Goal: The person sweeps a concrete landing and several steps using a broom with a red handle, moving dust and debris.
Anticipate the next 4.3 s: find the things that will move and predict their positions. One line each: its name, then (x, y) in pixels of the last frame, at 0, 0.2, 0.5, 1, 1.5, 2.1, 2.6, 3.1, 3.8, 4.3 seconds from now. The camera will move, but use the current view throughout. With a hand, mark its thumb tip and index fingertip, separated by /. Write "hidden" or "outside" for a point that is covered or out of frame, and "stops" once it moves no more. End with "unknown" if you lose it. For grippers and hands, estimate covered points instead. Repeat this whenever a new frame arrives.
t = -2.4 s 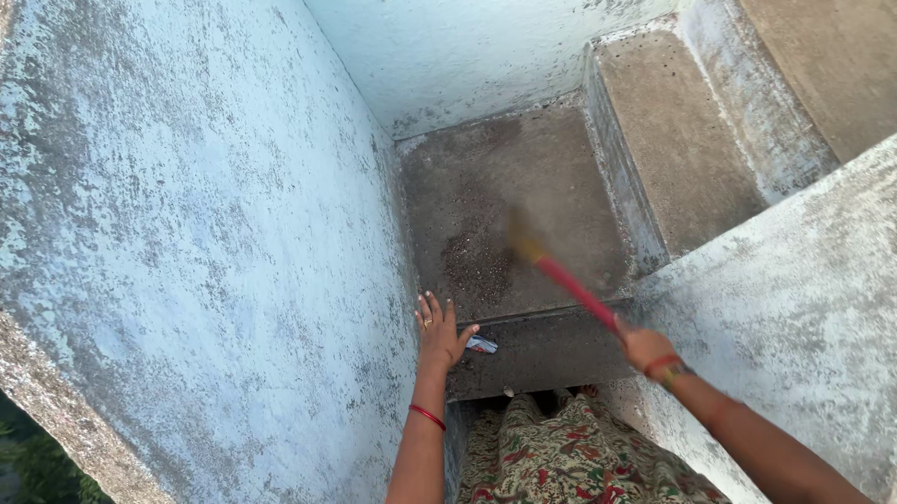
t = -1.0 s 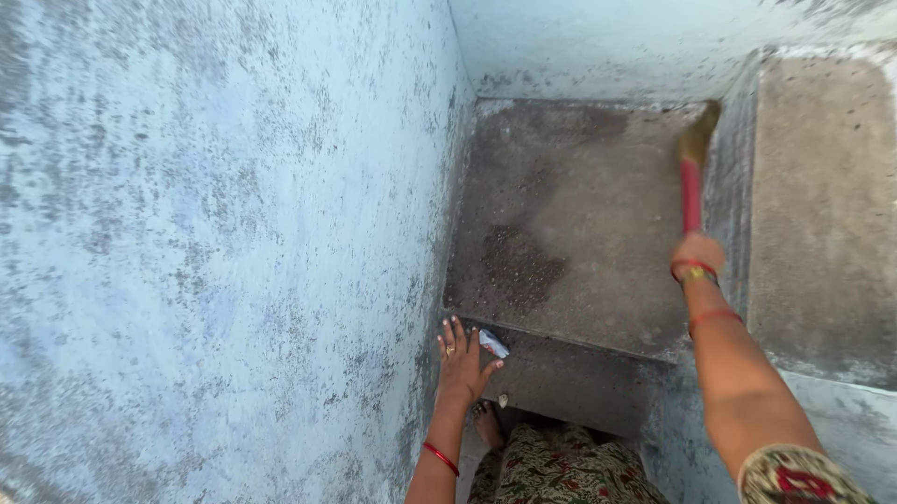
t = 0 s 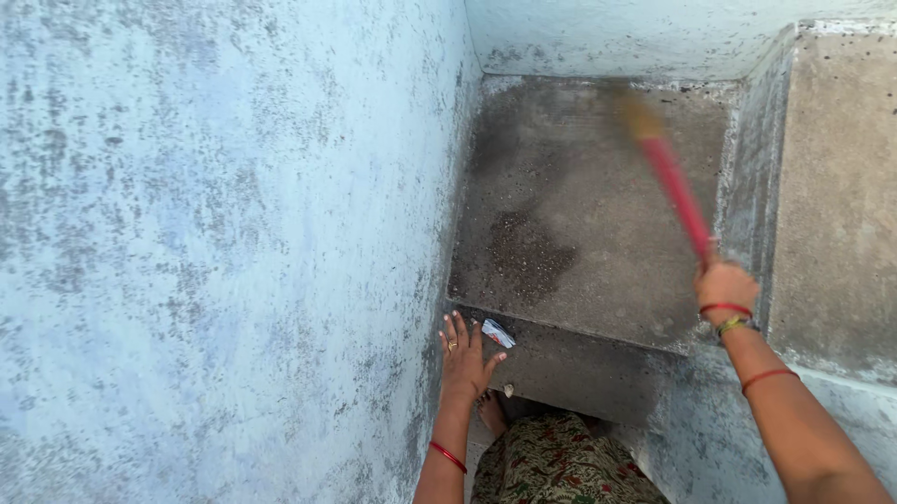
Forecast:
grass broom with red handle: (669, 175) (692, 160) (622, 162) (569, 152) (699, 194) (664, 272) (669, 316) (680, 375) (666, 392) (623, 424)
left hand: (506, 353)/(474, 321) (504, 352)/(472, 320) (503, 355)/(471, 323) (501, 357)/(470, 325) (499, 360)/(468, 328) (495, 361)/(465, 326) (490, 363)/(462, 325) (476, 368)/(452, 328) (464, 367)/(443, 327) (464, 365)/(446, 325)
right hand: (696, 264)/(708, 239) (691, 227)/(695, 232) (648, 257)/(660, 229) (602, 207)/(609, 205) (709, 264)/(716, 260) (660, 358)/(675, 327) (655, 399)/(672, 401) (658, 448)/(675, 443) outside/(700, 485) outside

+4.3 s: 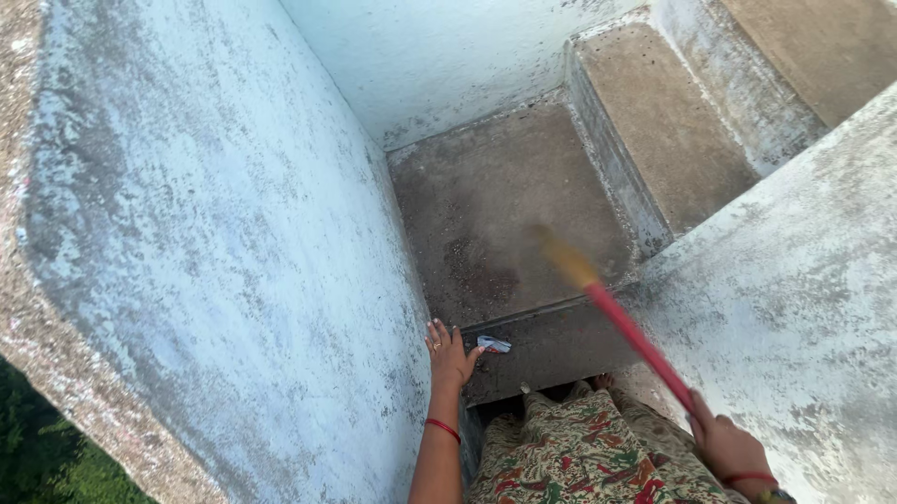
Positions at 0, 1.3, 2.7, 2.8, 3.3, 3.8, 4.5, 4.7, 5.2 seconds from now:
grass broom with red handle: (619, 319) (600, 233) (438, 151) (447, 145) (455, 161) (437, 143) (460, 146) (474, 201) (550, 182)
left hand: (483, 347)/(454, 328) (494, 340)/(462, 311) (363, 321)/(332, 302) (364, 320)/(333, 300) (370, 316)/(337, 297) (374, 318)/(338, 297) (376, 321)/(336, 300) (376, 322)/(335, 300) (396, 292)/(390, 259)
right hand: (685, 417)/(691, 385) (631, 293)/(638, 266) (494, 153)/(486, 144) (504, 159)/(495, 146) (506, 132)/(492, 134) (482, 135)/(481, 132) (504, 152)/(511, 152) (527, 190)/(520, 180) (596, 217)/(609, 211)

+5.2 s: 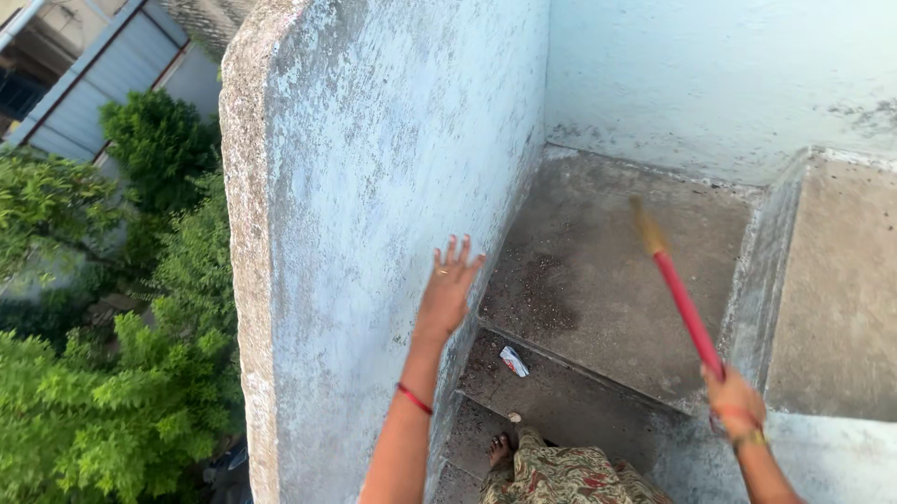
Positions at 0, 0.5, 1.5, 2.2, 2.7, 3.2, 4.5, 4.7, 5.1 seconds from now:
grass broom with red handle: (678, 291) (608, 250) (557, 386) (546, 361) (598, 351) (545, 375) (524, 409) (543, 419) (662, 385)
left hand: (463, 280)/(481, 250) (499, 333)/(485, 295) (485, 392)/(461, 359) (475, 422)/(449, 388) (415, 417)/(415, 394) (461, 440)/(459, 414) (424, 480)/(424, 446) (427, 468)/(427, 435) (456, 459)/(455, 424)
right hand: (698, 359)/(714, 363) (639, 299)/(644, 296) (625, 450)/(621, 417) (574, 435)/(578, 437) (594, 423)/(598, 426) (532, 458)/(541, 464) (501, 459)/(499, 465) outside (628, 453)/(653, 447)

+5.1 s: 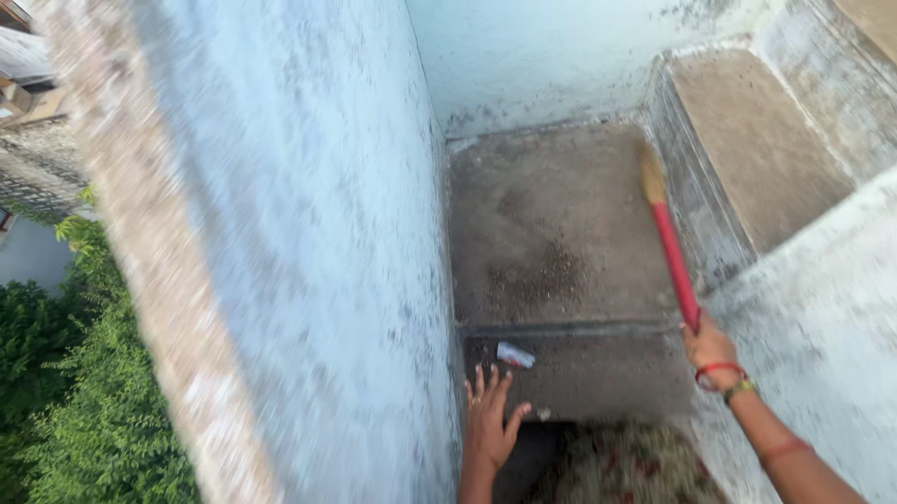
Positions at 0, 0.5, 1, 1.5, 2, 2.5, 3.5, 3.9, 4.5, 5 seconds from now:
grass broom with red handle: (669, 238) (562, 232) (587, 157) (564, 176) (537, 159) (547, 248) (565, 251) (625, 189) (574, 271) (620, 249)
left hand: (526, 403)/(505, 374) (534, 345)/(515, 326) (534, 351)/(515, 336) (536, 352)/(517, 336) (526, 355)/(508, 342) (523, 358)/(505, 344) (524, 377)/(504, 360) (527, 376)/(506, 358) (525, 384)/(505, 361) (522, 393)/(502, 365)
right hand: (677, 315)/(693, 300) (620, 311)/(621, 283) (596, 213)/(600, 214) (633, 231)/(624, 210) (561, 198)/(564, 189) (632, 276)/(619, 269) (645, 295)/(626, 268) (666, 253)/(673, 230) (673, 334)/(656, 301) (658, 297)/(660, 298)

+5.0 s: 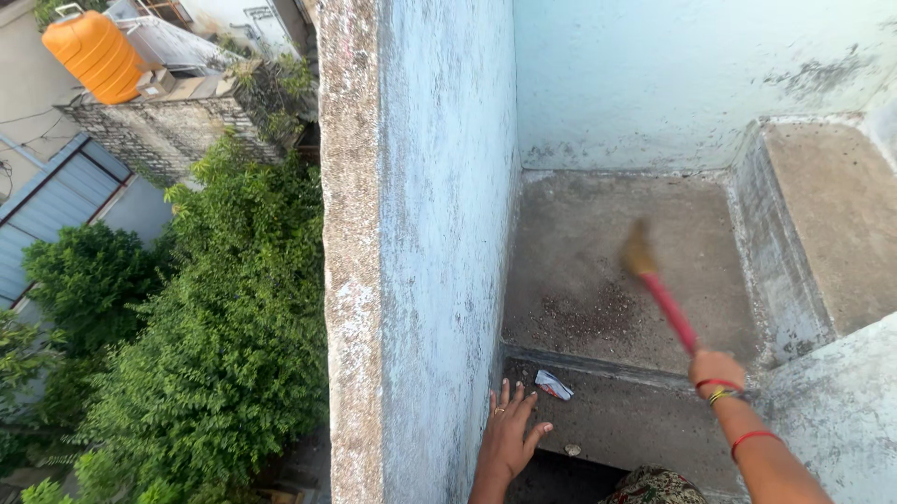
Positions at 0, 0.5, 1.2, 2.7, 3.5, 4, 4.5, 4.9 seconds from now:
grass broom with red handle: (662, 297) (734, 325) (767, 371) (730, 429) (646, 360) (602, 381) (636, 392) (639, 393)
left hand: (551, 423)/(533, 393) (546, 427)/(528, 396) (547, 428)/(530, 396) (557, 445)/(533, 415) outside/(533, 472) outside/(545, 491) (563, 475)/(537, 432) (563, 463)/(540, 419)
right hand: (696, 351)/(699, 352) (746, 393)/(761, 384) (766, 447)/(788, 437) outside (695, 497)/(694, 494) (642, 476)/(640, 449) (679, 498)/(682, 469) (654, 471)/(651, 470)

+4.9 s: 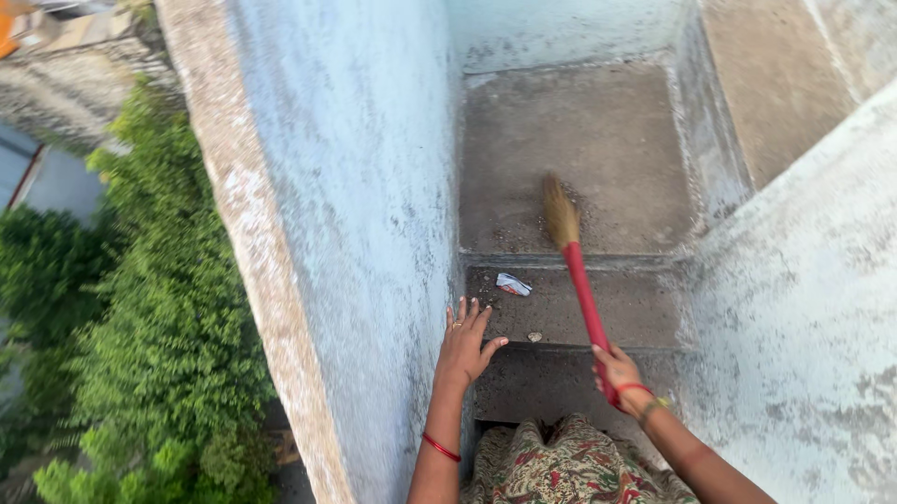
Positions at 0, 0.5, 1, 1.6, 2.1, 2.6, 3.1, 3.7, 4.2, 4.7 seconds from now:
grass broom with red handle: (580, 280) (544, 256) (602, 310) (618, 359) (564, 291) (554, 264) (607, 301) (636, 319) (639, 308) (708, 229)
left hand: (506, 340)/(487, 309) (514, 332)/(497, 301) (506, 321)/(489, 292) (502, 322)/(485, 295) (500, 328)/(483, 301) (502, 329)/(485, 302) (497, 330)/(480, 307) (501, 321)/(485, 297) (527, 318)/(513, 293) (539, 330)/(520, 302)
right hand: (592, 342)/(593, 344) (551, 320)/(559, 306) (589, 376)/(595, 372) (628, 403)/(623, 407) (569, 358)/(569, 350) (548, 318)/(550, 309) (591, 371)/(598, 359) (634, 382)/(629, 384) (660, 445)/(668, 432) (721, 300)/(733, 283)

